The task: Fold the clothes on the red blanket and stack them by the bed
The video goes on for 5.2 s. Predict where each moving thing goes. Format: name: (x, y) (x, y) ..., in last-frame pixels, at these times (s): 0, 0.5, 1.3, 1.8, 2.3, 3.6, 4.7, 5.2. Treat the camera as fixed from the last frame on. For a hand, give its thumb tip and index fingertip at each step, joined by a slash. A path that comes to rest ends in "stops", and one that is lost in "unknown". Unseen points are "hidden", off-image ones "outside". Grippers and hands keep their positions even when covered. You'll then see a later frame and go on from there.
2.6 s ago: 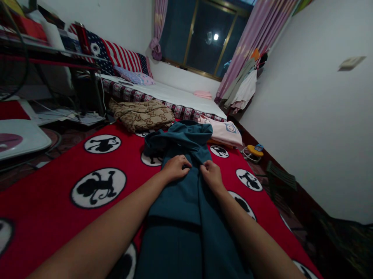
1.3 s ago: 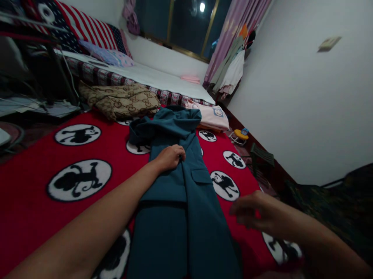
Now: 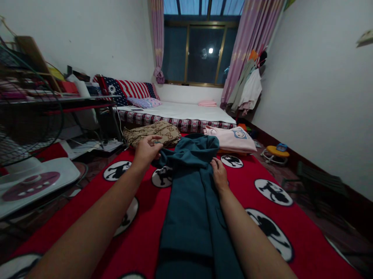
teal blazer: (192, 194) (201, 199) (201, 196) (204, 186) (204, 182) (202, 184) (198, 218) (204, 230)
left hand: (163, 148)/(162, 140) (200, 224)/(206, 199) (203, 174)/(201, 161) (198, 171)/(202, 169) (195, 177)/(200, 171) (191, 171)/(191, 164) (182, 179)/(186, 170) (191, 255)/(199, 221)
right hand: (213, 160)/(212, 158) (227, 159)/(221, 162) (220, 162)/(221, 161) (216, 140)/(223, 137) (204, 145)/(203, 139) (193, 142)/(195, 139) (234, 255)/(207, 228) (244, 178)/(242, 175)

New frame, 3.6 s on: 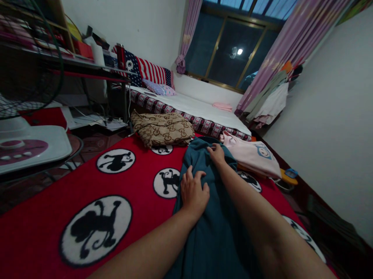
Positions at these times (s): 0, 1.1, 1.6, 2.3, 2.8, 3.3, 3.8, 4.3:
teal blazer: (211, 201) (209, 260) outside outside (221, 259) (220, 166) (206, 240) (202, 238)
left hand: (204, 185)/(205, 175) (191, 192)/(197, 182) outside/(216, 278) outside (166, 263)/outside (198, 159)/(194, 164) (176, 244)/(170, 205) unknown
right hand: (209, 147)/(211, 144) outside (304, 237)/(289, 222) outside outside (247, 176)/(239, 177) (247, 274)/(238, 234) (240, 205)/(237, 197)

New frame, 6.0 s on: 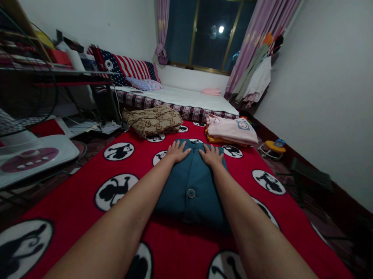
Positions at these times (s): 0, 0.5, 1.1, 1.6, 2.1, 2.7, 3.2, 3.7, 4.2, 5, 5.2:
teal blazer: (191, 182) (192, 182) (191, 182) (191, 181) (204, 186) (208, 152) (212, 167) (211, 166) (212, 166) (216, 171) (217, 171)

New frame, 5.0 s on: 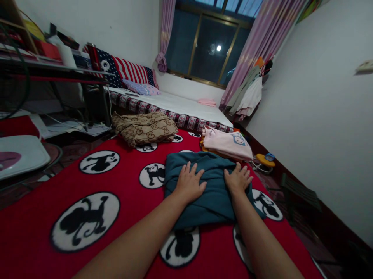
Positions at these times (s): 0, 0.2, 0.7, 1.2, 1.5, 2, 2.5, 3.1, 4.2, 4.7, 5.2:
teal blazer: (210, 188) (211, 189) (211, 189) (210, 190) (211, 192) (212, 191) (211, 192) (210, 191) (219, 191) (225, 186) (214, 187)
right hand: (226, 169)/(237, 163) (234, 169)/(233, 163) (226, 166)/(226, 157) (215, 173)/(216, 165) (215, 174)/(216, 165) unknown

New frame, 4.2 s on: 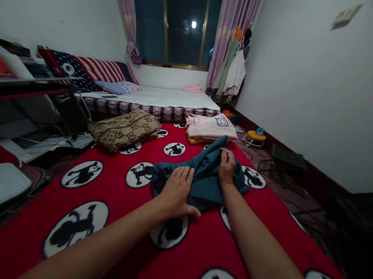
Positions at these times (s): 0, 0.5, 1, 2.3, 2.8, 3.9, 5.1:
teal blazer: (201, 175) (204, 170) (198, 173) (210, 121) stops
left hand: (202, 213)/(195, 171) (187, 181)/(193, 175) (191, 194)/(195, 171) (185, 183)/(191, 174) (185, 183)/(192, 175) (186, 179)/(191, 175) (141, 133)/(130, 131)
right hand: (226, 152)/(220, 149) (218, 144)/(220, 136) (196, 180)/(190, 164) (223, 127)/(217, 120) (199, 140)/(191, 132) (187, 153)/(185, 145) (184, 159)/(180, 159)

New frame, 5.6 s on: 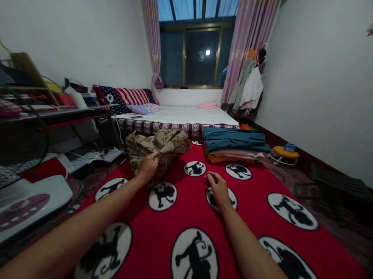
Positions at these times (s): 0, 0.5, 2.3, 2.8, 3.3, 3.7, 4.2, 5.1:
brown monogram-patterned garment: (157, 150) (161, 199) (202, 242) (199, 272) (189, 260) (191, 257) (193, 243) (195, 210)
left hand: (159, 158)/(161, 161) (136, 189)/(138, 178) (104, 246)/(124, 232) (146, 235)/(163, 195) (147, 130)/(140, 120) outside (162, 174)/(159, 164) (180, 172)/(179, 163)
right hand: (209, 174)/(206, 173) (190, 212)/(185, 186) (294, 248)/(271, 226) (255, 266)/(241, 230) (244, 261)/(238, 241) (243, 264)/(236, 241) (264, 197)/(264, 174) (229, 173)/(232, 166)

